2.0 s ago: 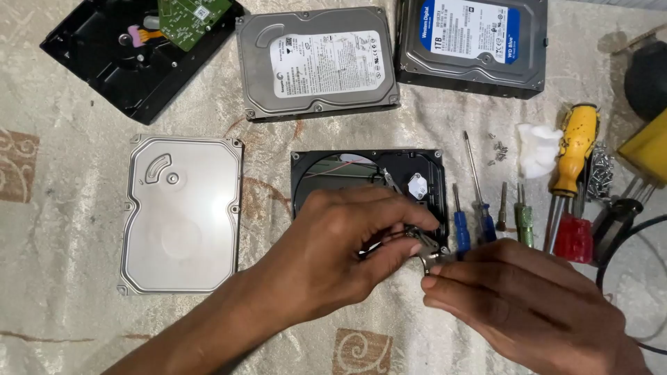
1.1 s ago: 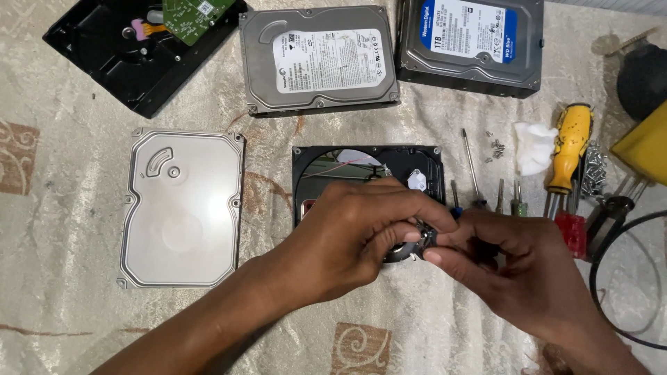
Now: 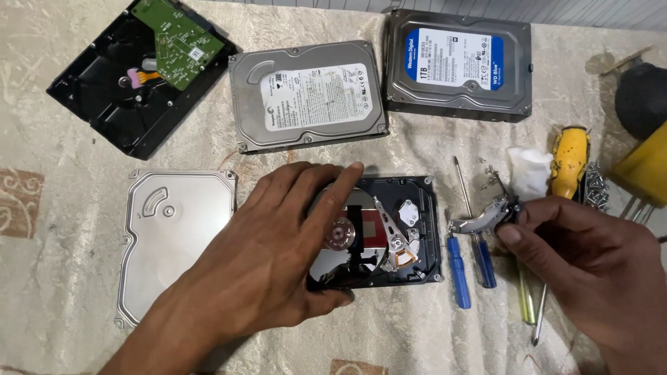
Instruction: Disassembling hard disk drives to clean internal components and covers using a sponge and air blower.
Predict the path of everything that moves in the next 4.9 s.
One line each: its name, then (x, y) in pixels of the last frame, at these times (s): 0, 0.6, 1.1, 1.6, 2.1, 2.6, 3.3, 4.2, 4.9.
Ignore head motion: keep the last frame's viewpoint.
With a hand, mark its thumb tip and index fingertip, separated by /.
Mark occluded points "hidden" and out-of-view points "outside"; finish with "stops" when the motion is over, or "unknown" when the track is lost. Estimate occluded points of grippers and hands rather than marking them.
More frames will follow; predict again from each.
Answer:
open black hard drive with exposed platter: (363, 233) (356, 248) (359, 244) (360, 243) (359, 242) (361, 243) (354, 243) stops
curved metal magnet bracket: (483, 220) (483, 221) (483, 225) (481, 225) (474, 228) (473, 230) (470, 263) (409, 299) (423, 278)
left hand: (350, 304)/(358, 165) (330, 320)/(364, 181) (375, 370)/(396, 304) (388, 358)/(358, 291) (383, 355)/(378, 294) (370, 346)/(403, 300) (385, 318)/(389, 281) (381, 294)/(391, 291) (358, 259)/(368, 235)
right hand: (504, 232)/(510, 231) (504, 234)/(502, 235) (502, 240)/(513, 248) (504, 239)/(511, 245) (497, 240)/(510, 246) (495, 242)/(502, 245) (479, 326)/(499, 318) (436, 315)/(421, 273) (455, 289)/(444, 262)

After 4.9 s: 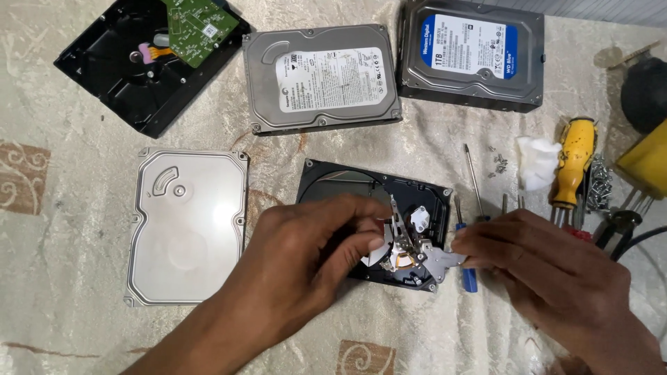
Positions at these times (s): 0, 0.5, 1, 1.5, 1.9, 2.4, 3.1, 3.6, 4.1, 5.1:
curved metal magnet bracket: (439, 259) (423, 265) (411, 270) (415, 270) (421, 276) (414, 281) (421, 275) (422, 272) stops
left hand: (381, 237)/(389, 215) (384, 261)/(385, 246) (384, 270)/(381, 256) (366, 271)/(379, 261) (379, 264)/(398, 258) (396, 291)/(384, 272) (415, 282)/(393, 269) (416, 284)/(395, 268) (417, 272)/(397, 264) (404, 263)/(392, 272)
right hand: (471, 269)/(460, 243) (457, 258)/(445, 249) (451, 255)/(428, 252) (448, 260)/(432, 251) (442, 257)/(445, 260) (434, 266)/(428, 261) (436, 264)/(424, 254) (442, 255)/(424, 251) (443, 251)/(427, 248) (462, 261)/(426, 250)

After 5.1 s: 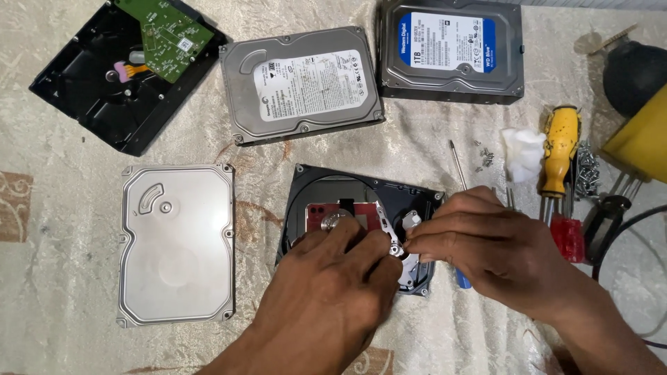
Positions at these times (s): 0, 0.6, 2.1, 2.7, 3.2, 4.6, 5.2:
curved metal magnet bracket: (410, 270) (408, 272) (392, 262) (380, 264) (376, 272) (376, 272) (373, 280)
left hand: (390, 265)/(379, 275) (391, 269)/(376, 274) (364, 261)/(359, 267) (334, 236)/(340, 246) (321, 245)/(322, 247) (293, 234)/(285, 226) (318, 284)/(338, 245)
right hand: (445, 261)/(412, 250) (450, 264)/(414, 262) (404, 304)/(416, 232) (396, 300)/(405, 258) (428, 267)/(420, 249) (402, 303)/(414, 225) (402, 315)/(393, 271)

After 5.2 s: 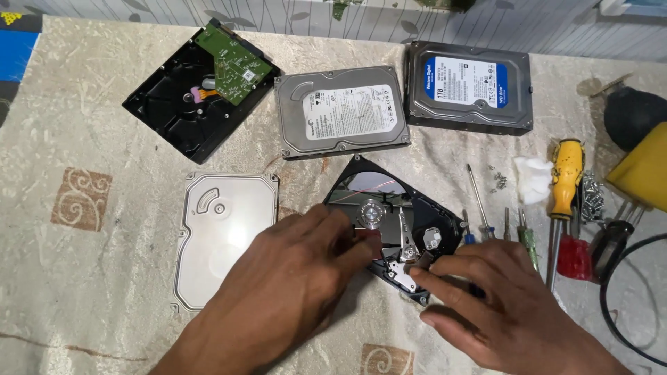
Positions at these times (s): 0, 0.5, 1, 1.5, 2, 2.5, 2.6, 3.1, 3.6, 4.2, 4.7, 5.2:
open black hard drive with exposed platter: (387, 229) (387, 226) (386, 227) (387, 229) (387, 228) (392, 226) (392, 225) (381, 222) stops
curved metal magnet bracket: (405, 276) (412, 269) (422, 255) (425, 261) (419, 268) (417, 268) (418, 269) (409, 259) stops
left hand: (354, 281)/(373, 247) (373, 287)/(400, 255) (398, 265)/(392, 268) (407, 260)/(392, 270) (408, 271)/(391, 266) (403, 263)/(392, 269) (401, 262)/(389, 271) (351, 236)/(360, 223) (330, 229)/(335, 213) (351, 279)/(366, 247) (355, 291)/(364, 262) (359, 283)/(346, 271)
right hand: (425, 317)/(420, 273) (417, 303)/(430, 261) (425, 315)/(453, 223) (424, 314)/(450, 224) (429, 311)/(449, 222) (414, 313)/(417, 280) (422, 305)/(417, 296) (429, 306)/(448, 282) (421, 329)/(406, 283) (428, 306)/(419, 272) (431, 306)/(422, 267) (439, 288)/(442, 256)

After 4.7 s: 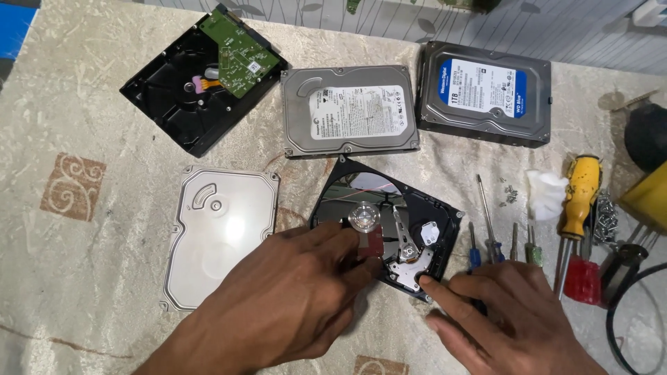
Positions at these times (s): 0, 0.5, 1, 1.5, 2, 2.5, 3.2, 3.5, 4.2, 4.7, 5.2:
small metal screw: hidden hidden hidden hidden hidden hidden hidden hidden (502, 212) (426, 261) (426, 267)
left hand: (354, 304)/(365, 273) (358, 296)/(345, 282) (405, 285)/(416, 263) (406, 295)/(418, 267) (407, 294)/(419, 269) (407, 279)/(415, 257) (396, 280)/(411, 252) (393, 276)/(406, 253) (417, 272)/(423, 251) (424, 297)/(428, 277) (420, 276)/(418, 265)
right hand: (431, 322)/(425, 282) (441, 304)/(448, 272) (586, 223)/(592, 212) (543, 208)/(549, 202) (506, 217)/(512, 203) (506, 224)/(509, 204) (562, 182)/(563, 172) (506, 177)/(509, 166) (512, 214)/(507, 220) (426, 264)/(422, 266) (530, 242)/(531, 237)

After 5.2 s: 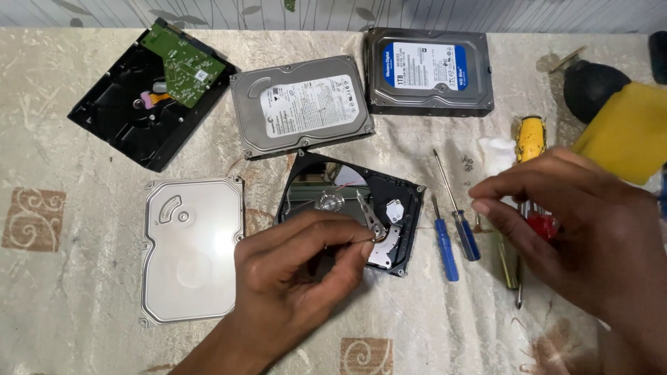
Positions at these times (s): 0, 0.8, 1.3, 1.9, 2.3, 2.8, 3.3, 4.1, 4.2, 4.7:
long screwdriver with dark blue handle: (456, 208) (456, 214) (556, 226) (536, 281) (512, 277) (502, 284) (503, 290) (437, 292) (443, 283) (415, 262)
small metal screw: (374, 239) (371, 235) (376, 232) (392, 252) (391, 249) (402, 265) (407, 267) hidden hidden hidden
left hand: (369, 247)/(367, 238) (361, 233)/(373, 234) (371, 239)/(374, 232) (387, 256)/(395, 250) (388, 255)/(393, 250) (398, 272)/(404, 260) (403, 272)/(402, 263) (400, 275)/(405, 268) (389, 268)/(399, 257) (335, 280)/(361, 249)
right hand: (475, 202)/(477, 198) (469, 249)/(494, 252) (601, 227)/(603, 225) (573, 289)/(542, 314) (568, 298)/(524, 290) (501, 281)/(489, 273) (480, 283)/(475, 285) (412, 302)/(407, 278) (410, 292)/(402, 268) (406, 268)/(387, 254)

